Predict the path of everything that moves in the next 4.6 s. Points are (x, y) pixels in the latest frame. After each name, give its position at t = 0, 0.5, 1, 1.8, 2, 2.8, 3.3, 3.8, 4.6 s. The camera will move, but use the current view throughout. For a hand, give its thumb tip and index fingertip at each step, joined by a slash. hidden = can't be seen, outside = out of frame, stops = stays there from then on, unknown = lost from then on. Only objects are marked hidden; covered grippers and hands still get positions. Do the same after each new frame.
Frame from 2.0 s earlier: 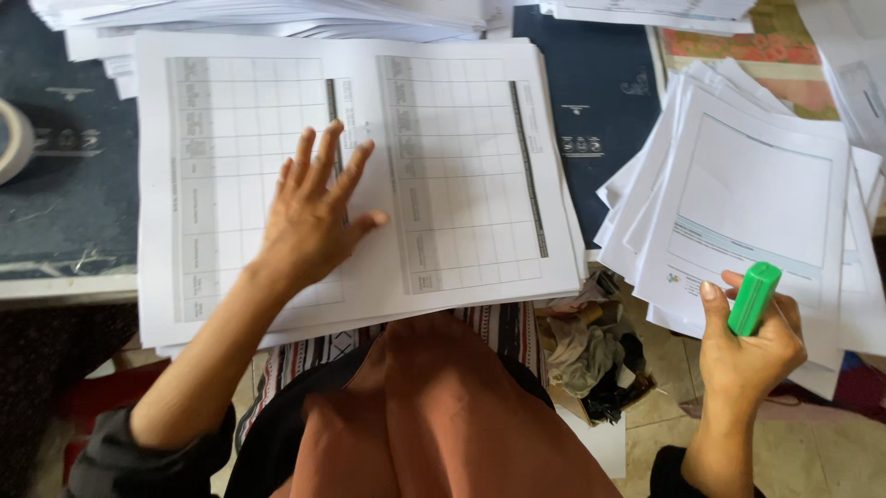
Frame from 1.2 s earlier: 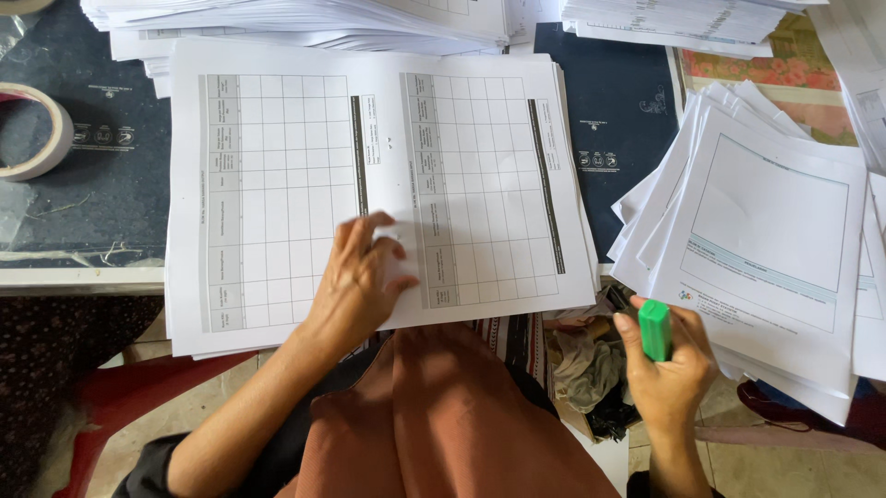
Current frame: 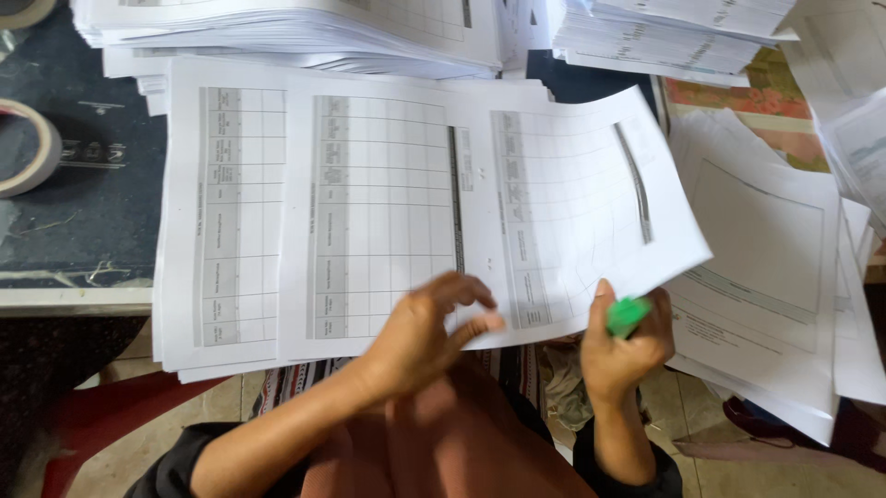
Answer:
green highlighter: (626, 317) (484, 298) (447, 289) (441, 287) (444, 291) (459, 218) (531, 355) (876, 450) (643, 360)
printed form booklet: (478, 214) (377, 185) (352, 218) (364, 220) (361, 211) (377, 211) (397, 235) (804, 227) (659, 206)
printed form booklet: (228, 214) (228, 214) (228, 214) (228, 214) (228, 214) (228, 214) (228, 214) (228, 214) (390, 228)
left hand: (503, 332)/(493, 314) (315, 272)/(317, 229) (305, 303)/(298, 250) (342, 297)/(385, 262) (357, 289)/(417, 240) (359, 317)/(425, 234) (466, 423)/(492, 311) (408, 247)/(408, 231) (426, 346)/(409, 341)
right hand: (602, 285)/(608, 304) (458, 296)/(478, 243) (425, 297)/(442, 245) (423, 300)/(440, 248) (429, 314)/(446, 252) (481, 228)/(459, 209) (496, 369)/(506, 392) outside (603, 364)/(603, 366)

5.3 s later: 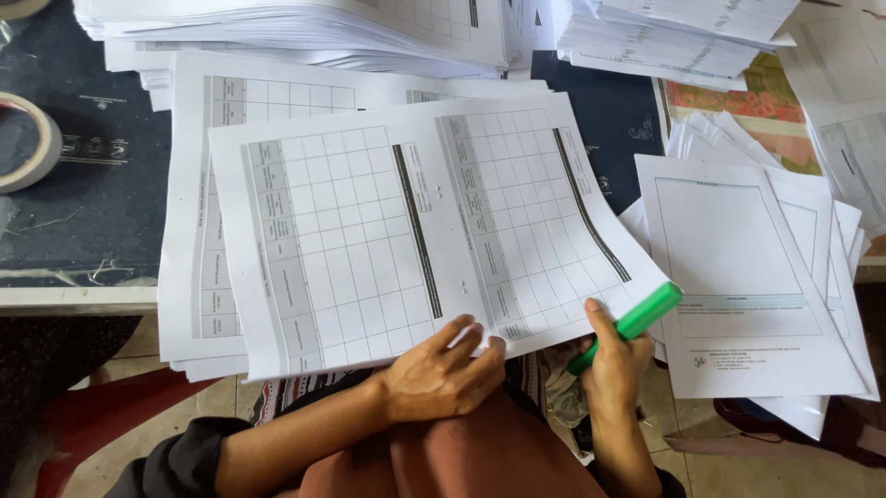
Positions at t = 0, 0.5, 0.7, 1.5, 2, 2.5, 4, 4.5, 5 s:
green highlighter: (630, 325) (575, 348) (440, 396) (444, 280) (440, 282) (455, 89) (854, 383) (650, 343) (519, 370)
printed form booklet: (436, 232) (449, 204) (405, 204) (347, 227) (342, 233) (368, 224) (734, 283) stops
printed form booklet: (228, 108) (228, 108) (228, 108) (228, 108) (228, 108) (228, 108) (385, 265) (416, 232) (417, 224)
left hand: (495, 369)/(498, 357) (477, 352)/(463, 303) (403, 267)/(407, 236) (309, 300)/(290, 241) (305, 305)/(304, 254) (304, 291)/(359, 257) (433, 367)/(411, 304) (476, 334)/(481, 327) (448, 276)/(455, 235)
right hand: (593, 306)/(596, 318) (595, 285)/(594, 295) (452, 376)/(449, 325) (426, 294)/(437, 242) (422, 299)/(434, 245) (451, 104)/(441, 77) (815, 362)/(818, 364) (639, 344)/(604, 311) (536, 331)/(542, 302)

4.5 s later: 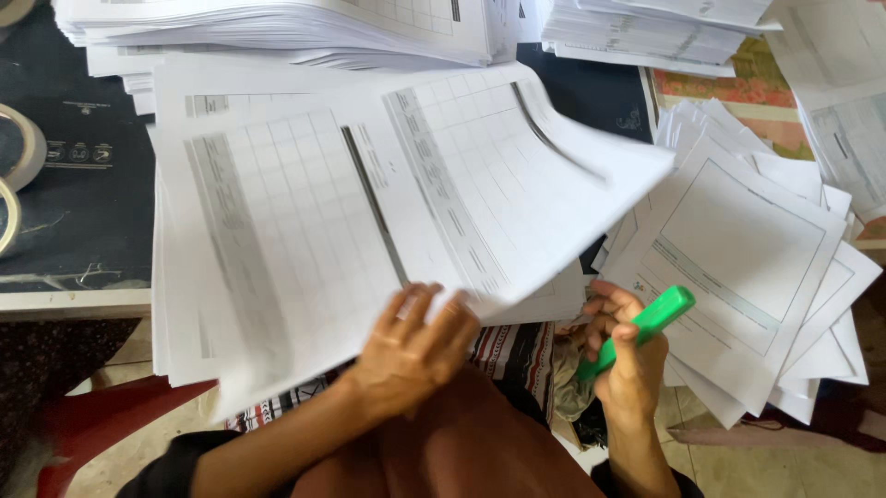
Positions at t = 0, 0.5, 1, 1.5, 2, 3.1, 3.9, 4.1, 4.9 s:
green highlighter: (640, 329) (507, 358) (459, 389) (510, 362) (714, 406) (690, 379) (651, 373) stops
printed form booklet: (395, 221) (380, 214) (273, 232) (332, 231) (361, 229) (412, 198) (405, 215) (404, 212) (411, 217)
left hand: (464, 324)/(469, 317) (431, 265)/(440, 227) (364, 280)/(416, 247) (449, 318)/(457, 309) (453, 378)/(459, 367) (417, 306)/(410, 305) (400, 326)/(397, 317) (433, 365)/(436, 298) (490, 310)/(480, 282)
right hand: (627, 330)/(595, 300) (522, 319)/(528, 290) (452, 329)/(453, 315) (463, 365)/(476, 304) (749, 378)/(724, 391) (643, 351)/(641, 354) (607, 354)/(606, 359) stops

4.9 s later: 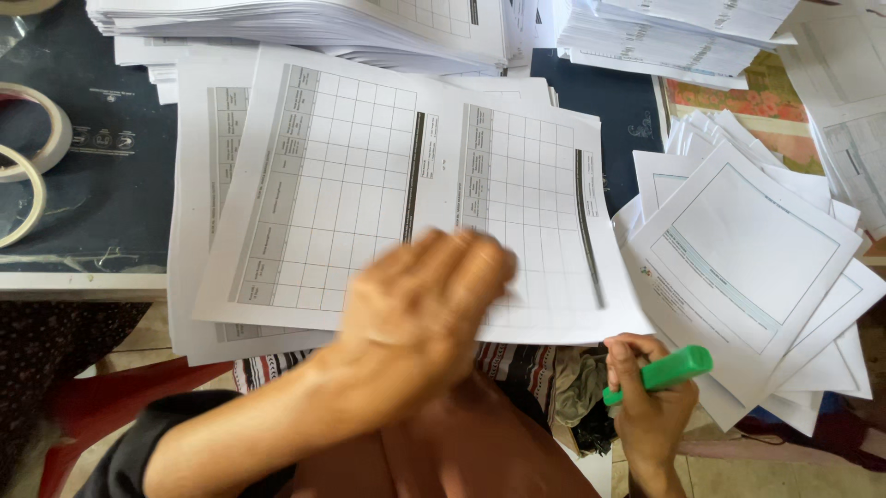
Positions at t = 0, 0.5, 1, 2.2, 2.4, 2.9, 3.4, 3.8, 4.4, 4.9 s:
green highlighter: (660, 373) (677, 377) (641, 356) (438, 379) (457, 284) (423, 266) (419, 267) (414, 265) (465, 110) (484, 341)
printed form booklet: (426, 208) (427, 200) (405, 211) (455, 189) (434, 181) (418, 207) (408, 212) (408, 212) (390, 214) (380, 207)
left hand: (500, 302)/(492, 274) (440, 322)/(429, 309) (354, 219)/(341, 235) (386, 242)/(369, 162) (309, 253)/(314, 220) (281, 293)/(273, 237) (275, 295)/(268, 231) (310, 298)/(343, 254) (369, 302)/(396, 236) (374, 299)/(401, 233)
right hand: (618, 354)/(609, 354) (635, 354)/(628, 357) (617, 344)/(599, 345) (418, 365)/(428, 319) (423, 298)/(454, 235) (400, 279)/(418, 222) (396, 282)/(415, 228) (391, 286)/(409, 227) (470, 132)/(457, 104) (477, 356)/(457, 336)

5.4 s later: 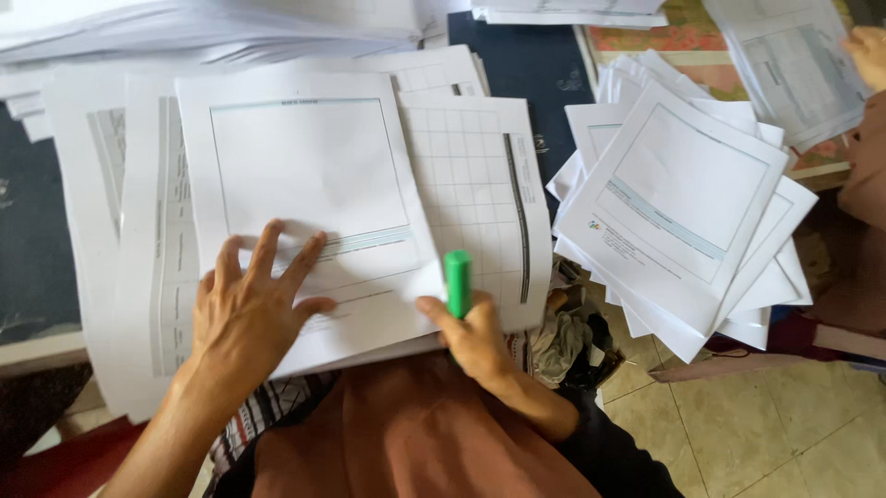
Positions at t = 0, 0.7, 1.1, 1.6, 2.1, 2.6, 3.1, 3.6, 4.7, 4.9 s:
green highlighter: (458, 285) (701, 324) (562, 246) (399, 255) (363, 260) (361, 257) (351, 256) (364, 196) (485, 279) (485, 278)
printed form booklet: (312, 214) (694, 207) stops
printed form booklet: (166, 221) (364, 217) (349, 190) (259, 188) (230, 218) (227, 223) (241, 220) (250, 198) (257, 215) (272, 226)
left hand: (335, 309)/(322, 240) (351, 332)/(403, 263) (459, 320)/(439, 240) (214, 283)/(129, 210) (200, 318)/(162, 267) (195, 317)/(155, 265) (223, 314)/(246, 263) (295, 324)/(305, 234) (406, 350)/(378, 252) (431, 343)/(427, 253)
right hand: (429, 307)/(457, 333) (669, 318)/(665, 332) (528, 231)/(536, 237) (374, 271)/(378, 213) (345, 275)/(341, 218) (344, 274)/(344, 218) (337, 277)/(335, 221) (370, 210)/(352, 189) (454, 296)/(448, 290) (455, 293)/(454, 306)

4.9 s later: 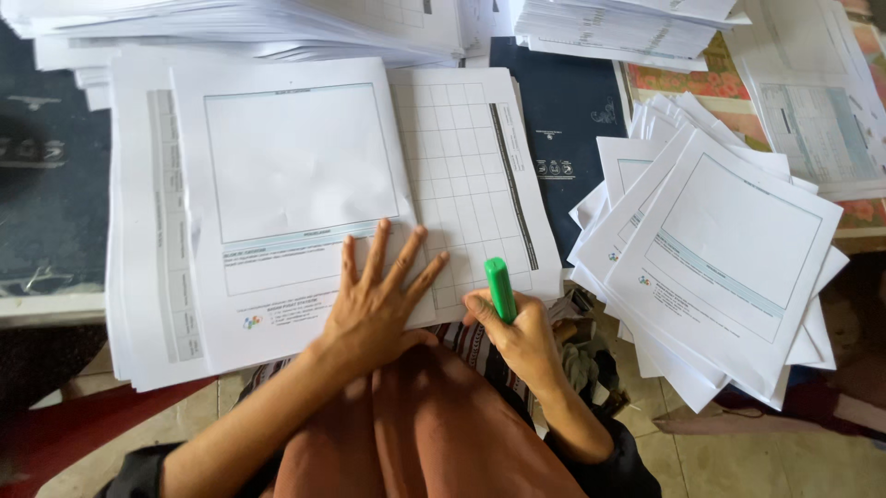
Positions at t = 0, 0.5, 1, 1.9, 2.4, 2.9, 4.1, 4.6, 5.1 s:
green highlighter: (500, 292) (499, 304) (562, 272) (607, 316) (583, 312) (578, 318) (394, 255) (378, 253) (394, 273)
printed form booklet: (302, 210) (271, 204) (412, 235) (696, 242) stops
printed form booklet: (471, 187) (471, 187) (471, 187) (356, 209) (377, 232) (387, 220) (320, 176) (317, 198) (329, 182)
left hand: (436, 349)/(446, 259) (447, 319)/(428, 288) (514, 393)/(500, 337) (402, 302)/(413, 297) (368, 109)/(329, 2) unknown
right hand: (469, 302)/(465, 316) (470, 296)/(454, 316) (525, 300)/(537, 305) (586, 316)/(562, 311) (551, 302)/(551, 317) (543, 308)/(547, 341) (371, 258)/(385, 203) (357, 262)/(369, 209) (399, 286)/(384, 255)

